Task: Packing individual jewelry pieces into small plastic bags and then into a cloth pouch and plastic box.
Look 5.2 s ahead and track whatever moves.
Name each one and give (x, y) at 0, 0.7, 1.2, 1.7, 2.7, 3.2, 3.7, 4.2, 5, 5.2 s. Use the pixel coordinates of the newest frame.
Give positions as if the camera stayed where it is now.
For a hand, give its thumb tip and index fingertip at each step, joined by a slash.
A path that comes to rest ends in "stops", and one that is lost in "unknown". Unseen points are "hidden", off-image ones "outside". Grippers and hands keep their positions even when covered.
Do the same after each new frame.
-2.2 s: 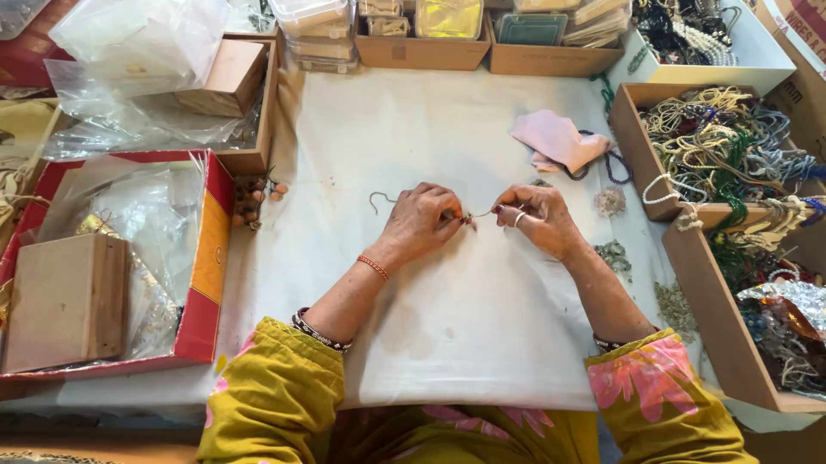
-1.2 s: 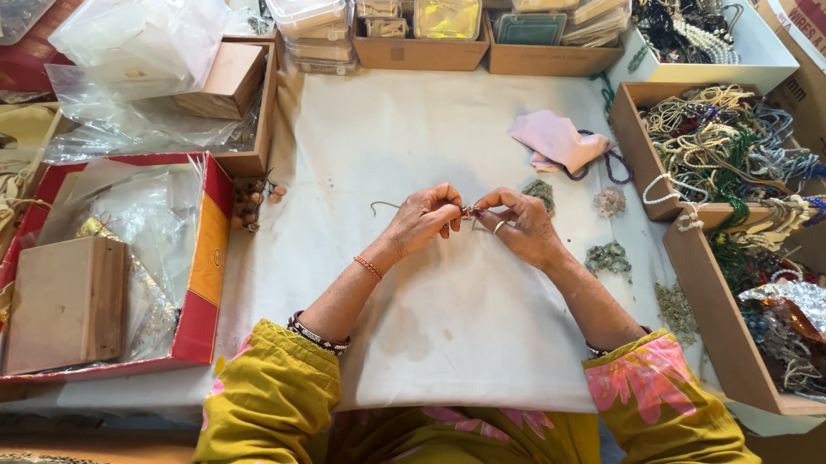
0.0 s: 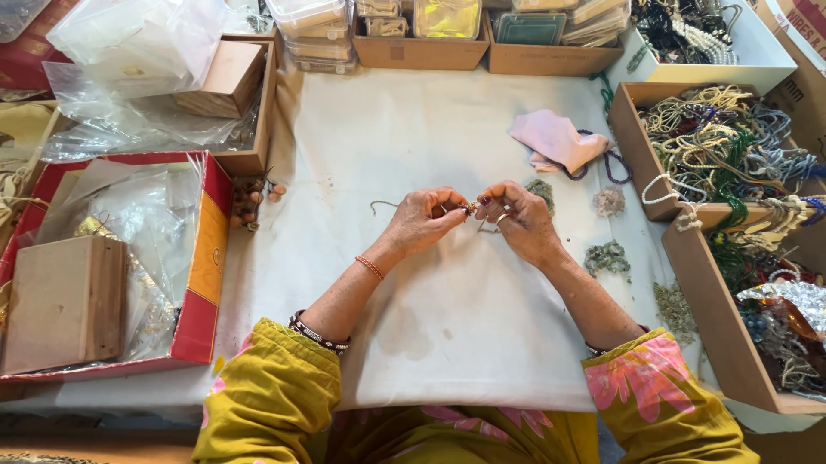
left hand: (462, 214)/(463, 215) (463, 200)/(464, 216) (458, 209)/(466, 209) (465, 204)/(468, 217) (465, 211)/(462, 212) (463, 209)/(461, 213) (464, 212)/(462, 211) (465, 208)/(464, 210) (457, 205)/(455, 208) (454, 198)/(453, 202)
right hand: (502, 216)/(484, 201) (479, 212)/(476, 200) (474, 217)/(474, 195) (476, 211)/(475, 195) (486, 202)/(477, 196) (480, 212)/(479, 204) (479, 213)/(472, 201) (483, 221)/(469, 211) (483, 211)/(482, 203) (484, 212)/(482, 204)

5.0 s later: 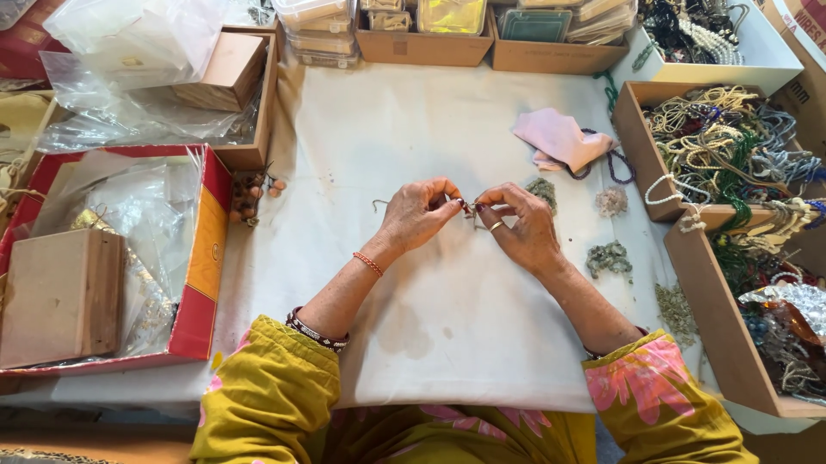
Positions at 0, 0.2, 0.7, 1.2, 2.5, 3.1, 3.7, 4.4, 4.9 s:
thin chain necklace with red butterfly charms: (469, 209) (469, 206) (474, 212) (470, 206) (478, 194) (469, 210) (473, 215) (472, 217) (466, 219)
left hand: (457, 203)/(455, 205) (454, 195)/(453, 200) (465, 210)/(466, 216) (455, 194)/(456, 202) (456, 195)/(456, 203) (461, 197)/(462, 202) (462, 200)/(462, 206) (455, 196)/(452, 199) (450, 187)/(452, 194)
right hand: (484, 209)/(482, 201) (484, 210)/(483, 202) (488, 206)/(486, 196) (490, 206)/(488, 201) (515, 183)/(511, 182) (501, 194)/(498, 199) (483, 209)/(476, 208) (486, 205)/(479, 208) (486, 207)/(482, 214)

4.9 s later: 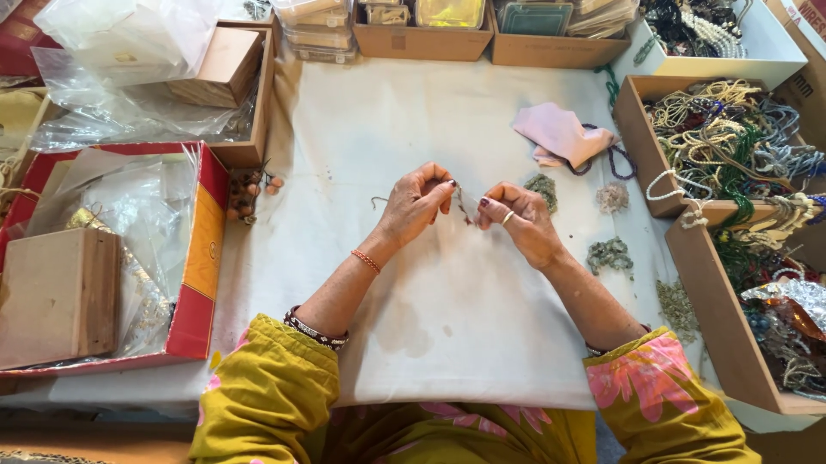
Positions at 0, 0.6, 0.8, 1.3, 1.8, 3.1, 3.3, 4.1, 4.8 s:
thin chain necklace with red butterfly charms: (466, 215) (462, 202) (460, 196) (473, 227) (473, 191) (463, 194) (461, 207) (447, 195) (455, 190)
left hand: (450, 183)/(451, 190) (447, 181)/(448, 188) (443, 179)/(441, 188) (462, 202)/(463, 204) (441, 179)/(440, 186) (394, 201)/(394, 196) (391, 210)/(375, 211) (374, 188)/(366, 189) (355, 197)/(361, 187)
right hand: (486, 204)/(482, 210) (473, 216)/(470, 215) (489, 223)/(470, 211) (486, 196)/(479, 199) (521, 173)/(515, 174) (561, 156)/(560, 149) (562, 162)/(561, 155) (540, 177)/(537, 170) (550, 178)/(549, 172)

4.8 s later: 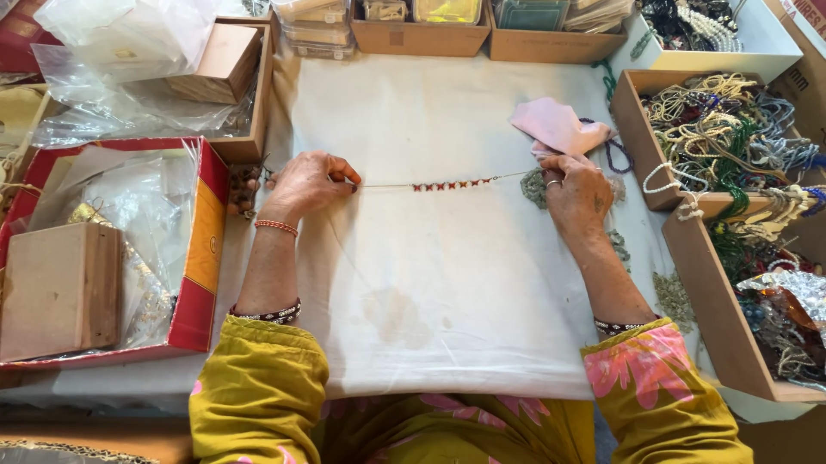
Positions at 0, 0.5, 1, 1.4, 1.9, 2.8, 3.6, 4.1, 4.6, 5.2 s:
thin chain necklace with red butterfly charms: (452, 186) (449, 172) (446, 167) (449, 156) (446, 157) (444, 209) (463, 208) (469, 211) (466, 210) (450, 196)
left hand: (352, 193)/(358, 183) (343, 170)/(336, 167) (320, 120)/(322, 137) (274, 99)/(291, 130) (282, 107)/(307, 136) (406, 157)/(411, 168) (458, 200)/(463, 215) (458, 216)/(472, 214) (455, 217)/(464, 200) (426, 170)/(433, 160)
right hand: (546, 172)/(545, 166) (546, 175)/(552, 170) (570, 149)/(561, 155) (592, 137)/(574, 150) (606, 133)/(570, 145) (546, 154)/(531, 161) (480, 224)/(463, 211) (478, 222)/(468, 212) (475, 205)/(471, 205) (543, 151)/(536, 155)

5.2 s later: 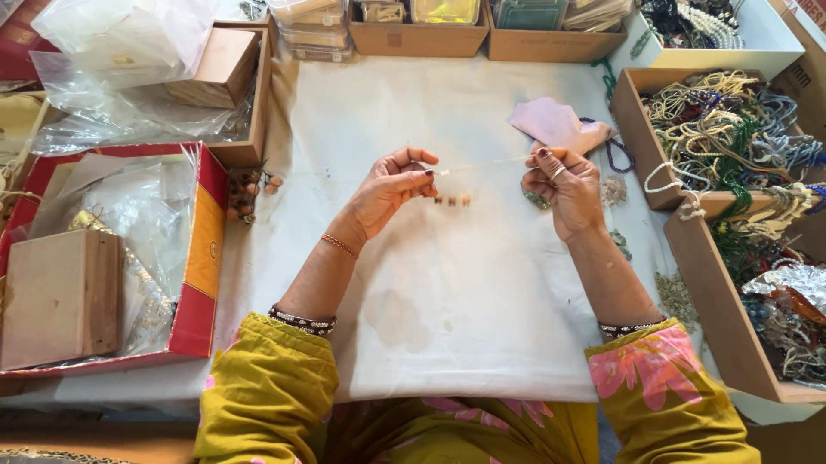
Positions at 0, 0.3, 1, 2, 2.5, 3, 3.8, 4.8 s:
thin chain necklace with red butterfly charms: (452, 198) (455, 188) (453, 199) (447, 199) (454, 194) (467, 187) (466, 241) (465, 224)
left hand: (427, 173)/(434, 162) (422, 175)/(437, 152) (429, 175)/(439, 159) (420, 191)/(426, 184) (457, 210)/(458, 187) (455, 199)/(450, 201) (483, 218)/(481, 223) (480, 221)/(487, 212)
right hand: (545, 152)/(537, 156) (547, 150)/(539, 154) (524, 165)/(527, 171) (510, 183)/(518, 182) (491, 186)/(493, 183) (519, 161)/(523, 163) (475, 206)/(472, 197) (479, 237)/(459, 220)

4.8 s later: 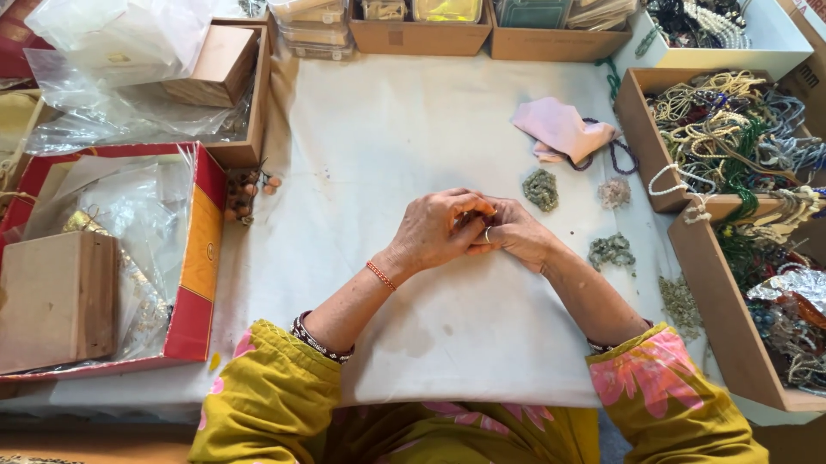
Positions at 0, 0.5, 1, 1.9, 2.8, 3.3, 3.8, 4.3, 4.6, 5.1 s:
thin chain necklace with red butterfly charms: (464, 224) (464, 216) (453, 228) hidden (451, 225) (480, 214) (459, 211) (463, 226) (455, 218) (475, 225)
left hand: (480, 221)/(487, 213) (461, 184)/(472, 200) (458, 180)/(480, 205) (480, 194)/(486, 200) (448, 169)/(460, 181) (451, 179)/(466, 187) (461, 177)/(479, 186) (444, 167)/(445, 166) (444, 172)/(445, 170) (457, 186)/(461, 189)
right hand: (478, 238)/(459, 219) (480, 208)/(475, 197) (494, 192)/(487, 180) (474, 215)/(462, 207) (474, 241)/(451, 232) (485, 199)/(477, 192) (503, 188)/(489, 180) (478, 227)/(455, 203) (486, 234)/(461, 224) (492, 230)/(483, 225)

